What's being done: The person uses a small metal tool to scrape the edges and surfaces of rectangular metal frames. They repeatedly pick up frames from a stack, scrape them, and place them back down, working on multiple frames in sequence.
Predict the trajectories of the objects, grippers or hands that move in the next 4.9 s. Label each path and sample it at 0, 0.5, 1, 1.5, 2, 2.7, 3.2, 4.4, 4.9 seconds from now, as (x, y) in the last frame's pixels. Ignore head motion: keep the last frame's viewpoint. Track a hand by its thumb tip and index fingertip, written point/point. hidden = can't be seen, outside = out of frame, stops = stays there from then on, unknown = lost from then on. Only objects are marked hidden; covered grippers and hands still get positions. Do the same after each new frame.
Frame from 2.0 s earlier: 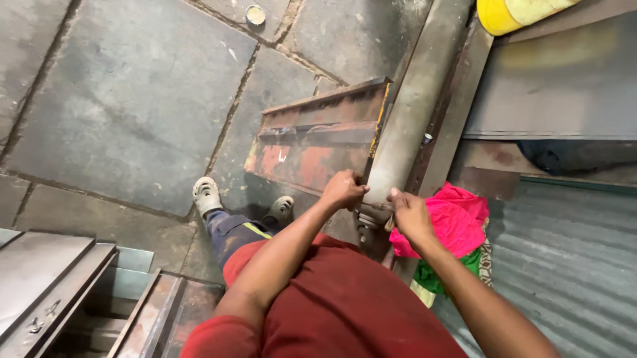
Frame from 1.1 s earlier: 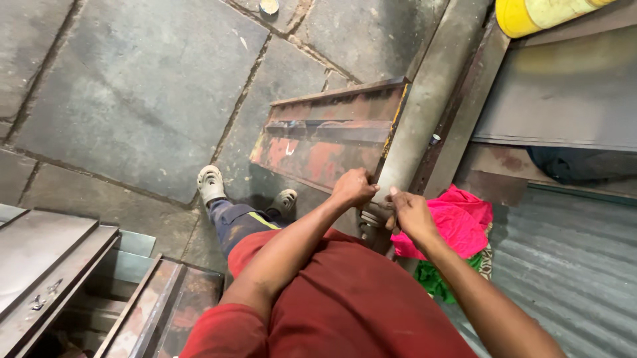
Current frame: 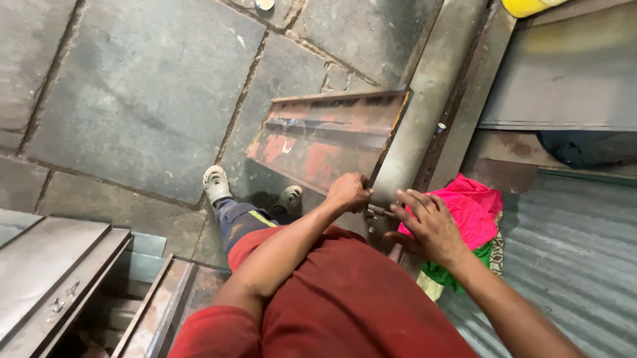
rusty rectangular metal panel: (328, 136) (326, 133) (324, 128) (322, 128) (319, 129) (320, 127) (315, 120) (313, 114) (311, 113)
small T-handled metal tool: (382, 212) (380, 208) (375, 198) (363, 199) (353, 198) (354, 198) (351, 197) (352, 191) (339, 190)
left hand: (371, 190)/(366, 197) (370, 184)/(365, 188) (369, 175)/(364, 181) (361, 174)/(352, 177) (346, 173)/(339, 179) (348, 173)/(342, 180) (342, 170)/(334, 177) (331, 167)/(319, 170) (329, 167)/(317, 173)
right hand: (392, 230)/(398, 203) (386, 201)/(391, 192) (375, 188)/(383, 184) (369, 184)/(377, 176) (354, 199)/(364, 188) (361, 190)/(362, 188) (351, 202)/(363, 185) (347, 194)/(357, 178) (338, 201)/(343, 181)

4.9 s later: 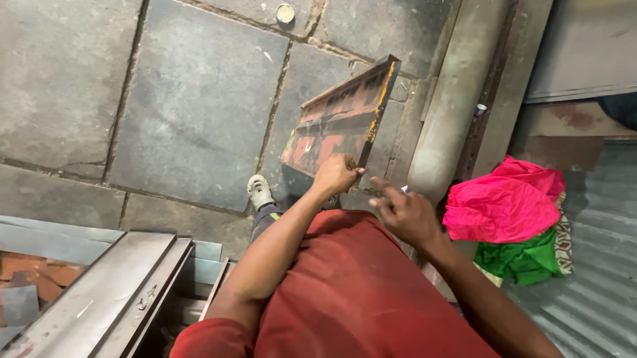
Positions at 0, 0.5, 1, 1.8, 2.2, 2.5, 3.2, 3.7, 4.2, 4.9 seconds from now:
rusty rectangular metal panel: (341, 120) (340, 119) (340, 120) (339, 119) (340, 120) (340, 122) (341, 121) (333, 115) (351, 68) (400, 89)
small T-handled metal tool: (374, 193) (372, 193) (368, 191) (373, 192) (376, 188) (364, 192) (365, 195) (409, 200) (355, 210) (394, 185)
left hand: (364, 171)/(352, 177) (363, 169)/(351, 176) (365, 170)/(354, 175) (364, 171)/(356, 176) (363, 171)/(356, 176) (365, 172)/(354, 179) (366, 172)/(356, 174) (352, 163)/(343, 172) (361, 105)/(342, 112) (328, 132)/(326, 91)
right hand: (373, 203)/(377, 184) (382, 205)/(376, 181) (374, 201)/(368, 191) (383, 199)/(374, 188) (375, 199)/(377, 179) (368, 222)/(366, 207) (366, 220)/(358, 199) (406, 180)/(398, 181) (323, 196)/(339, 160) (408, 123)/(407, 141)

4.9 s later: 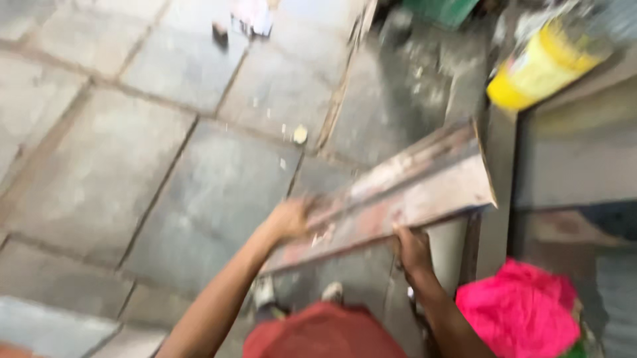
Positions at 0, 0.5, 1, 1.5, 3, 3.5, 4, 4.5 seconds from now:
rusty rectangular metal panel: (388, 199) (301, 224) (200, 196) (260, 242) (351, 267) (350, 272) stops
small T-handled metal tool: (390, 284) (419, 263) (315, 238) (325, 244) (430, 252) (437, 251) (446, 252) (445, 248)
left hand: (329, 232)/(328, 199) (314, 221)/(305, 207) (323, 262)/(325, 252) (324, 247)/(316, 234) (418, 260)/(429, 241) (434, 252)/(433, 249) (442, 252)/(440, 242) (435, 248)/(434, 240)
right hand: (399, 227)/(399, 243) (396, 203)/(394, 210) (261, 228)/(282, 217) (314, 252)/(316, 239) (429, 257)/(437, 249) (438, 271)/(440, 243) (443, 253)/(444, 237) (442, 252)/(443, 232)

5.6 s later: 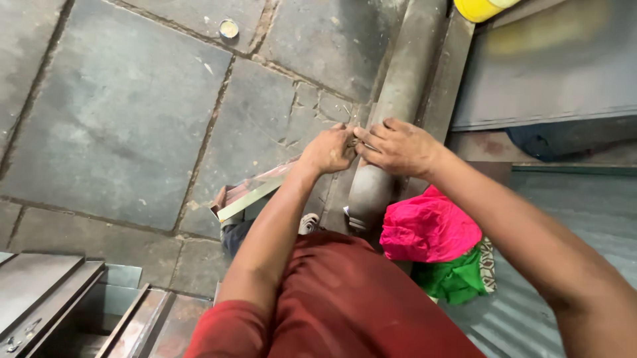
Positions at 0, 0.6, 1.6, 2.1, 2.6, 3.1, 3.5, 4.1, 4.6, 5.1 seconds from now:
rusty rectangular metal panel: (267, 187) (258, 182) (259, 160) (250, 150) (251, 147) (250, 146) (251, 140) (250, 136) stops
small T-handled metal tool: (356, 144) (354, 147) (351, 157) (345, 150) (340, 154) (341, 161) (337, 162) (334, 162) stops
left hand: (352, 148)/(353, 137) (349, 157)/(347, 141) (351, 157)/(346, 152) (347, 148)/(338, 147) (347, 159)/(336, 149) (349, 162)/(338, 155) (343, 158)/(336, 153) (340, 161)/(334, 153) (337, 162)/(334, 156) (340, 160)/(334, 148)
right hand: (373, 159)/(363, 143) (371, 166)/(360, 143) (359, 168)/(350, 150) (370, 159)/(351, 142) (348, 164)/(334, 141) (344, 167)/(333, 141) (336, 151)/(336, 136) (328, 142)/(334, 134) (325, 157)/(330, 143) (334, 164)/(336, 152)

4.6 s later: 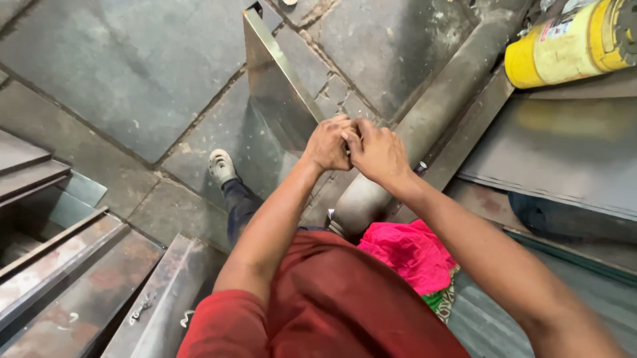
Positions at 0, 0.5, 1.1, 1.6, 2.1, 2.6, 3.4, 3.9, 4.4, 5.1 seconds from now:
rusty rectangular metal panel: (283, 86) (284, 87) (266, 109) (305, 135) (315, 137) (327, 152) (320, 138) (313, 130) (310, 128) (321, 115)
small T-handled metal tool: (347, 149) (350, 149) (353, 133) (392, 179) (403, 187) (400, 200) (404, 184) (403, 188) (403, 179) (415, 159)
left hand: (354, 151)/(353, 143) (357, 149)/(357, 135) (346, 142)/(341, 130) (378, 169)/(385, 167) (386, 180)/(393, 176) (383, 190)/(389, 184) (385, 180)/(391, 176) (390, 175)/(389, 173) (387, 171)/(391, 167) (394, 168)/(398, 162)
right hand: (346, 139)/(355, 129) (352, 149)/(359, 138) (356, 141)/(367, 130) (411, 169)/(408, 176) (426, 172)/(417, 181) (420, 189)/(406, 197) (410, 180)/(410, 184) (419, 176)/(406, 181) (417, 169)/(405, 182) (411, 174)/(421, 157)

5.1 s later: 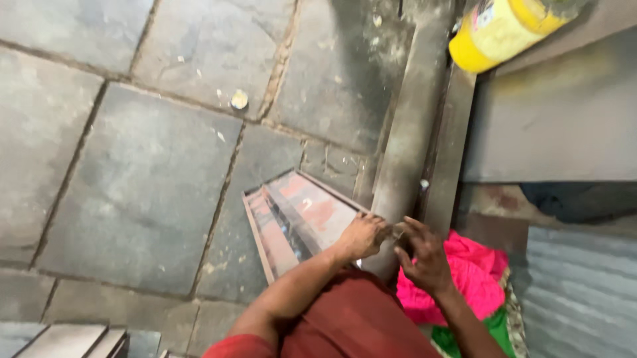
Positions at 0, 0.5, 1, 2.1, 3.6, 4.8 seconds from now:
rusty rectangular metal panel: (301, 219) (298, 217) (295, 215) (293, 208) stops
small T-handled metal tool: (396, 233) (389, 223) (393, 223) (386, 211) stops
left hand: (386, 237)/(387, 229) (385, 225)/(379, 218) (385, 225)/(381, 214) (382, 212)/(375, 205) (376, 214)/(370, 205) (377, 215)/(374, 203)
right hand: (399, 249)/(401, 229) (394, 234)/(408, 210) (393, 232)/(397, 216) (388, 218)/(403, 201) (383, 216)/(395, 200) (388, 216)/(389, 207)

